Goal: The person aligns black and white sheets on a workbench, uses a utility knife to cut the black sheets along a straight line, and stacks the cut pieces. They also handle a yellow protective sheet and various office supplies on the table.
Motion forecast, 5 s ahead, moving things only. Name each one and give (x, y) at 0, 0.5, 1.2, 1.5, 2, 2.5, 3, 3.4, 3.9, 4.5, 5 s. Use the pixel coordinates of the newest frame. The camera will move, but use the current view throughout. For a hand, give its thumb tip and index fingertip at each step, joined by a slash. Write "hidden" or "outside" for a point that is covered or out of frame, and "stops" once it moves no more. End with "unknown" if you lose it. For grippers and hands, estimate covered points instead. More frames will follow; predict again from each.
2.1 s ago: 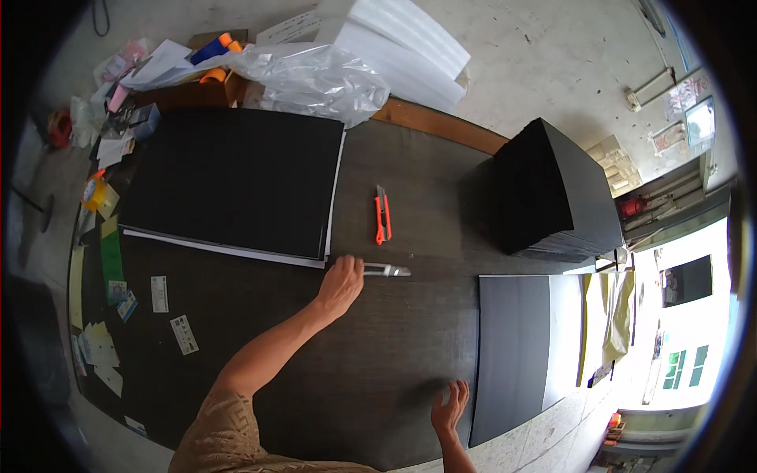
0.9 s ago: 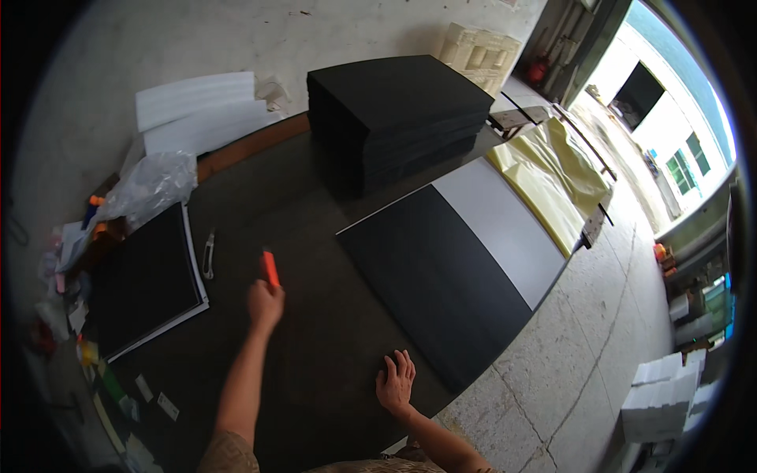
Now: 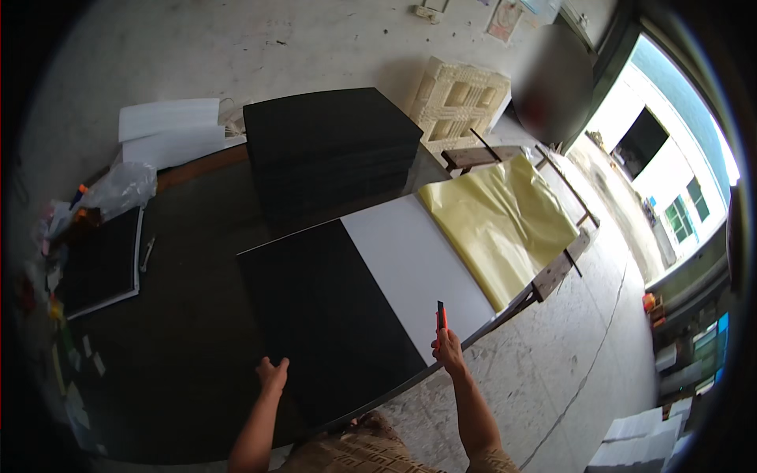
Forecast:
orange utility knife: (441, 322) (435, 193) (412, 169) stops
black foam sheet: (329, 317) (319, 319) (311, 320) (257, 355) (183, 388) (167, 375) stops
white adhesive sheet: (416, 274) (412, 279) (411, 280) (365, 311) (281, 356) (307, 357) stops
yellow backing paper: (503, 225) (503, 225) (503, 225) (503, 225) (503, 225) (436, 277) (458, 267) (481, 266) (488, 253) (485, 242) (485, 242)
left hand: (287, 359)/(268, 359) (268, 372)/(261, 379) (264, 380)/(262, 382) (210, 404)/(209, 407) (154, 399)/(139, 394) unknown
right hand: (445, 325)/(438, 334) (433, 194)/(432, 205) (454, 207)/(457, 200) (460, 250)/(465, 241) (382, 325)/(404, 304) (372, 314)/(384, 314) (445, 277)/(454, 280) (496, 250)/(504, 254) (499, 236)/(511, 227) (425, 265)/(425, 253) (330, 315)/(320, 300)

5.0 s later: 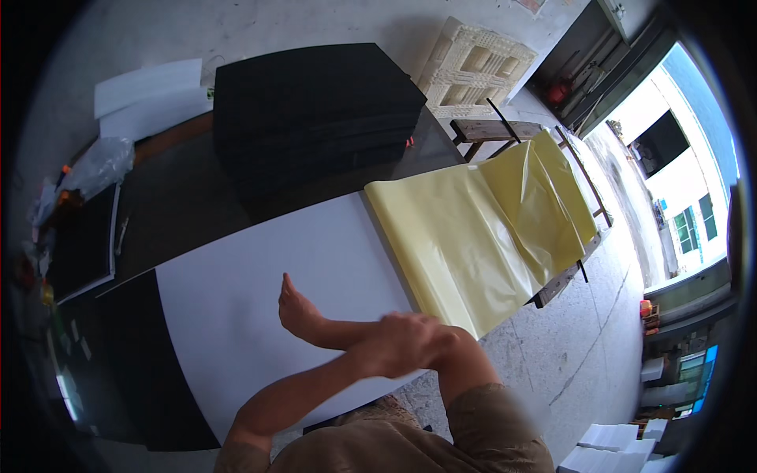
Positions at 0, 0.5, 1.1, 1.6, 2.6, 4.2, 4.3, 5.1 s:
black foam sheet: (313, 92) (313, 92) (313, 92) (320, 90) (321, 221) (202, 269) (203, 261) (219, 267)
left hand: (452, 342)/(434, 327) (257, 178)/(243, 175) (244, 126)/(215, 129) (243, 128)/(210, 134) (222, 334)/(235, 314) (150, 418)/(149, 411) (147, 411)/(146, 399) (116, 366)/(127, 338)
right hand: (297, 312)/(287, 294) (359, 312)/(353, 296) (406, 338)/(404, 329) (408, 348)/(407, 338) (395, 313)/(394, 284) (314, 397)/(313, 353) (309, 388)/(310, 347) (327, 349)/(327, 313)

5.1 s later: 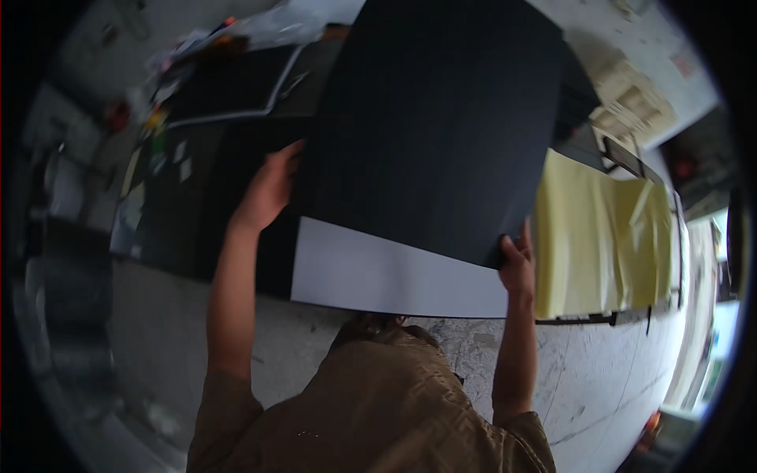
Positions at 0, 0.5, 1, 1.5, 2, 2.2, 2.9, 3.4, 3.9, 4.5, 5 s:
black foam sheet: (432, 130) (390, 176) (389, 196) (389, 200) (389, 203) (389, 204) (386, 204) (402, 204) (404, 208) (390, 213) (392, 206)
left hand: (271, 161)/(294, 147) (310, 254)/(299, 242) (313, 271)/(302, 246) (312, 274)/(302, 250) (313, 273)/(302, 249) (313, 272)/(303, 247) (311, 273)/(301, 248) (320, 272)/(311, 237) (321, 273)/(311, 238) (318, 264)/(312, 242) (330, 249)/(315, 224)
right hand: (498, 239)/(507, 210) (451, 277)/(468, 237) (444, 289)/(456, 248) (441, 293)/(455, 253) (440, 295)/(453, 255) (440, 295)/(455, 257) (439, 295)/(451, 256) (448, 298)/(462, 258) (445, 297)/(462, 258) (447, 296)/(470, 252) (445, 299)/(456, 253)

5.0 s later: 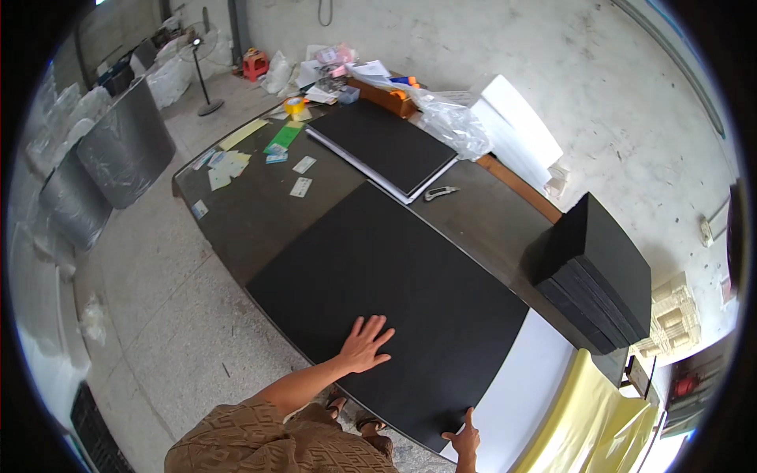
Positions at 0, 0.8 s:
left hand: (387, 353)/(389, 326) (299, 258)/(284, 239)
right hand: (441, 437)/(474, 408) (443, 438)/(462, 421)

